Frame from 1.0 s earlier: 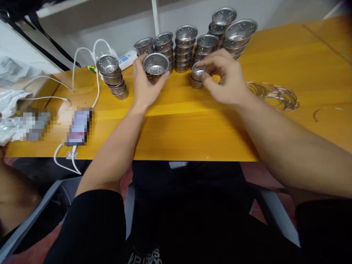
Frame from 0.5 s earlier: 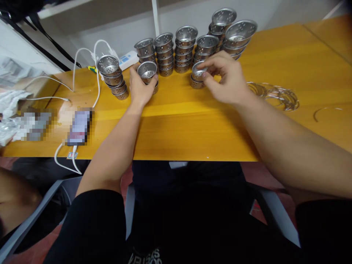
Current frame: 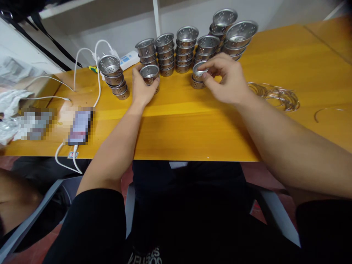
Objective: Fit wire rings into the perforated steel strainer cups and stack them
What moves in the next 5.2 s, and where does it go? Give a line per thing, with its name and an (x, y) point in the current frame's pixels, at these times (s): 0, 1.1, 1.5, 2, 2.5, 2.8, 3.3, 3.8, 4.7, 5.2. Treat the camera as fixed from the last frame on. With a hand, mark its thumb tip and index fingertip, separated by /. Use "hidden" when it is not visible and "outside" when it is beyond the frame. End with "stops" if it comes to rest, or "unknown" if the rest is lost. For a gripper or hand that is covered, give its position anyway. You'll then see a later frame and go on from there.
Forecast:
perforated steel strainer cup: (200, 72) (191, 75) (180, 85) (179, 85) (177, 85) (176, 85) (177, 86) (180, 88) (183, 88) (180, 86)
thin wire ring: hidden hidden hidden hidden hidden (233, 71) (196, 77) (196, 75) (189, 83) (185, 83)
left hand: (160, 77)/(143, 66) (188, 96)/(181, 70) (186, 96)/(179, 75) (185, 96)/(178, 75) (186, 95)/(177, 76) (186, 95)/(176, 76) (184, 102)/(177, 75) (187, 105)/(181, 79) (193, 104)/(185, 79) (187, 95)/(183, 82)
right hand: (203, 74)/(194, 72) (189, 87)/(194, 85) (232, 87)/(232, 88) unknown

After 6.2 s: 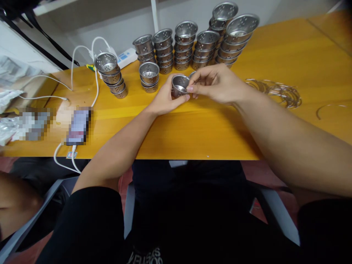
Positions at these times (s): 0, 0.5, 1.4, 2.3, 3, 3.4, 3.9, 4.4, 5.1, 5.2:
perforated steel strainer cup: (180, 85) (179, 84) (178, 82) (147, 62) (142, 65) stops
perforated steel strainer cup: (195, 81) (195, 81) (195, 81) (195, 81) (195, 81) (195, 81) (195, 80) (176, 90) (175, 86) (175, 86)
left hand: (186, 100)/(183, 77) (185, 97)/(182, 75) (185, 95)/(182, 68) (154, 67)/(143, 47) (151, 68)/(130, 53) (157, 70)/(134, 42) (184, 99)/(183, 78) (183, 99)/(175, 71) (184, 98)/(175, 76) (184, 98)/(175, 76)
right hand: (188, 94)/(188, 90) (184, 89)/(188, 82) (180, 98)/(178, 91) (187, 80)/(188, 70) (186, 81)/(184, 73) (187, 81)/(188, 76) (196, 86)/(196, 82) (200, 86)/(201, 82) (235, 88)/(235, 90) (232, 86)/(233, 89)

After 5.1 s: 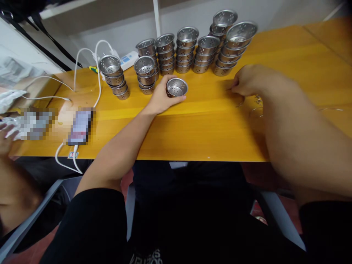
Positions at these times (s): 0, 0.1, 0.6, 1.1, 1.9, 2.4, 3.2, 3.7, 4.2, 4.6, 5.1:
perforated steel strainer cup: (177, 88) (176, 88) (178, 88) (176, 85) (185, 91) (186, 93) (182, 92) (182, 90) (182, 90) (179, 88) (165, 68)
thin wire ring: (239, 98) (239, 99) (208, 86) (208, 82) (189, 87) (187, 91) (186, 92) (184, 92) (184, 92) (180, 89) hidden
left hand: (185, 101)/(176, 78) (185, 100)/(176, 78) (186, 103)/(180, 77) (186, 100)/(178, 75) (194, 106)/(185, 81) (194, 107)/(187, 83) (190, 101)/(187, 86) (190, 103)/(186, 82) (189, 102)/(185, 81) (186, 100)/(181, 78) (175, 81)/(160, 51)
right hand: (235, 91)/(235, 93) (232, 89)/(233, 91) (198, 81)/(198, 76) (199, 78)/(199, 79) (181, 84)/(191, 87) (179, 86)/(190, 88) (187, 95)/(193, 90) (185, 97)/(192, 91) (186, 96)/(188, 90) (186, 96)/(183, 93) (190, 83)/(189, 73)

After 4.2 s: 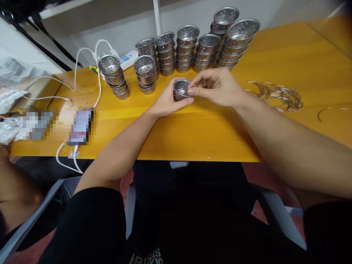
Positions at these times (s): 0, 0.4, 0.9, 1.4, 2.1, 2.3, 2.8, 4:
perforated steel strainer cup: (183, 89) (180, 87) (166, 67) (142, 45) (132, 47) (131, 52) (139, 59) (130, 59)
left hand: (190, 102)/(185, 81) (187, 100)/(181, 77) (176, 81)/(161, 50) (150, 61)/(128, 32) (134, 54)/(121, 44) (135, 56)/(122, 46) (153, 65)/(129, 47) (169, 84)/(158, 71)
right hand: (186, 96)/(189, 89) (187, 96)/(184, 93) (191, 82)/(190, 72) (190, 83)/(189, 77) (186, 88)/(188, 84) (185, 89)/(188, 86) stops

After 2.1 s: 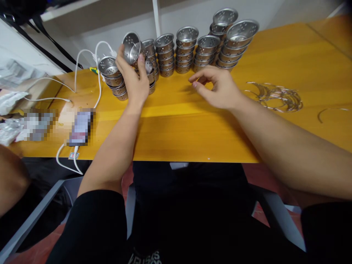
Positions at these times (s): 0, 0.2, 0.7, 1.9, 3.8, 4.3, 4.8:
perforated steel strainer cup: (131, 48) (131, 53) (139, 60) (130, 60) stops
stack of steel strainer cups: (238, 40) (238, 40) (238, 40) (238, 40) hidden (244, 45) (251, 35)
left hand: (134, 56)/(121, 46) (135, 57)/(122, 47) (153, 66)/(129, 49) (169, 85)/(157, 72) (179, 93)/(172, 80) (177, 94)/(172, 81) (176, 95)/(172, 81)

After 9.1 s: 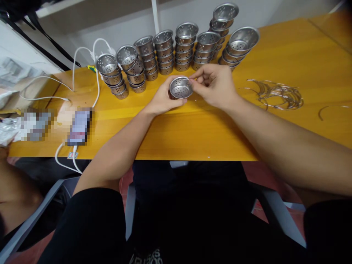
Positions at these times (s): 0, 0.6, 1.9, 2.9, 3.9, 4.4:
perforated steel strainer cup: (180, 88) (179, 87) hidden (180, 87) (177, 86) (168, 84)
thin wire ring: (187, 83) (186, 83) (185, 85) (184, 83) (179, 88) hidden
right hand: (176, 85)/(190, 82) (179, 85)/(190, 84) (181, 85)/(188, 87) (186, 81)/(189, 81) (182, 101)/(184, 95) (229, 57)/(239, 36)

